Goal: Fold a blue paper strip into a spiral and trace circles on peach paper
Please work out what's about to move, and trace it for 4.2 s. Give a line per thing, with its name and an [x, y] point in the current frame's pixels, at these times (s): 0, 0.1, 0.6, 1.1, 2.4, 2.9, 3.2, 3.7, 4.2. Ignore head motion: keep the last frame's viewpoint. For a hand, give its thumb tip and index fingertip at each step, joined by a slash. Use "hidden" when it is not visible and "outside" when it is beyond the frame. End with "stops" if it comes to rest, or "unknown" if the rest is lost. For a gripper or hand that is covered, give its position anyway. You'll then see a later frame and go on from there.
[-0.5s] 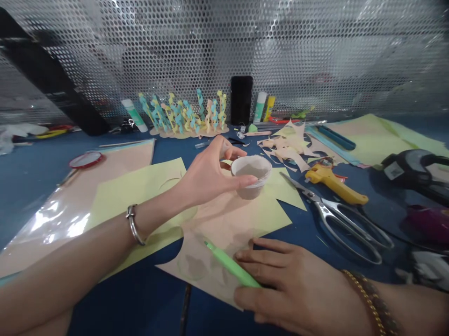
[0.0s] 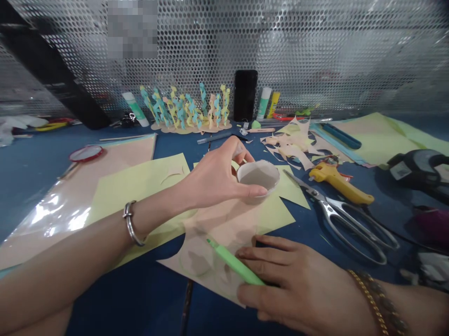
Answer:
green pen: [236, 264] [236, 265] [236, 265] [238, 264] [376, 152] [257, 156] [250, 153] [237, 145] [231, 145]
left hand: [267, 192]/[244, 165] [266, 191]/[243, 165] [263, 192]/[239, 164] [270, 201]/[253, 167] [266, 193]/[242, 169] [260, 191]/[243, 168] [259, 192]/[242, 167] [263, 192]/[242, 169] [266, 193]/[242, 170]
right hand: [258, 319]/[238, 298] [257, 319]/[239, 298] [259, 318]/[239, 299] [256, 312]/[239, 298] [360, 177]/[334, 161] [255, 171]/[246, 159] [249, 170]/[242, 161] [235, 168]/[232, 155] [231, 163]/[228, 152]

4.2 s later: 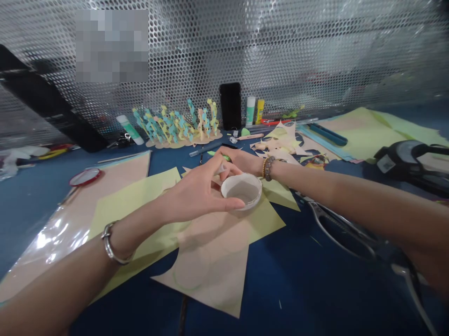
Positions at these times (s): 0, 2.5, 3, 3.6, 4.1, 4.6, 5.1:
small translucent plastic cup: [241, 193] [209, 188] [212, 187] [217, 185] [224, 182] [226, 180] [220, 184]
green pen: [220, 157] hidden hidden [248, 154] [261, 176] [260, 207] [238, 219]
left hand: [247, 203]/[224, 183] [220, 193]/[203, 174] [222, 191]/[204, 174] [224, 190]/[213, 170] [230, 186]/[209, 170] stops

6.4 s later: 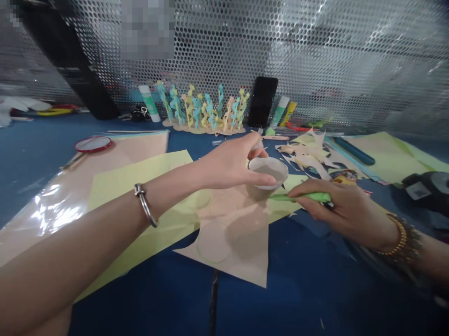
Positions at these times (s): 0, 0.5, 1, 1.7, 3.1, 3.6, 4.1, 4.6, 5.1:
small translucent plastic cup: [267, 177] [265, 164] [238, 122] [251, 158] [193, 131] stops
green pen: [302, 197] [366, 221] [277, 269] [280, 272] [432, 199] [432, 198] [409, 201] [416, 210] [393, 223]
left hand: [278, 183]/[255, 160] [273, 163]/[249, 142] [237, 108]/[212, 95] [257, 151]/[233, 135] [296, 149]/[287, 182] [355, 175]/[340, 206] [365, 188]/[344, 215] [359, 195]/[335, 218] [379, 240]/[326, 225]
right hand: [297, 200]/[289, 196] [365, 231]/[346, 217] [306, 310]/[279, 295] [318, 313]/[297, 306] outside outside/[444, 188] outside/[406, 193] outside/[427, 213] [429, 216]/[405, 218]

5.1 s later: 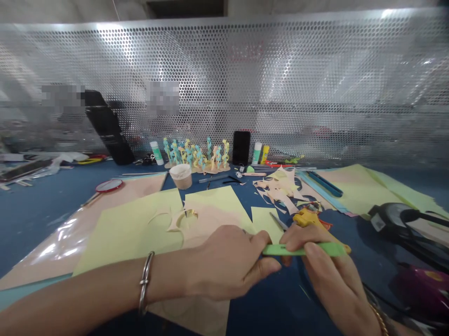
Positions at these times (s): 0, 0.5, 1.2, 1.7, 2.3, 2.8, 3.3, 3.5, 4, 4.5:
green pen: [298, 250] [225, 172] [221, 175] [221, 175] [221, 175] [221, 175] [221, 175] [221, 175] hidden hidden
peach paper with cut edge: [203, 238] [203, 238] [203, 238] [203, 238] [203, 238] [203, 238] [206, 253] [206, 254] [240, 209] [246, 201]
silver scissors: [288, 231] [288, 231] [288, 231] [288, 231] [288, 231] [308, 253] [315, 260] [322, 261] [296, 204] [310, 196]
thin peach paper scrap: [170, 217] [170, 217] [183, 215] [245, 181] hidden hidden hidden hidden hidden hidden
left hand: [279, 263]/[262, 254] [220, 173]/[218, 169] [198, 213]/[197, 215] [246, 182]/[245, 184] [278, 171]/[269, 176] [213, 224]/[214, 205] [213, 220]/[215, 204] [212, 220]/[214, 206] [225, 181]/[221, 180] [229, 178]/[226, 178]
right hand: [305, 242]/[288, 244] [283, 234]/[274, 222] [270, 255]/[262, 240] [266, 270]/[255, 252] [266, 299]/[248, 288] [311, 264]/[316, 267] [315, 268]/[339, 274] [321, 261]/[340, 274] [278, 214]/[284, 224] [286, 211]/[300, 207]

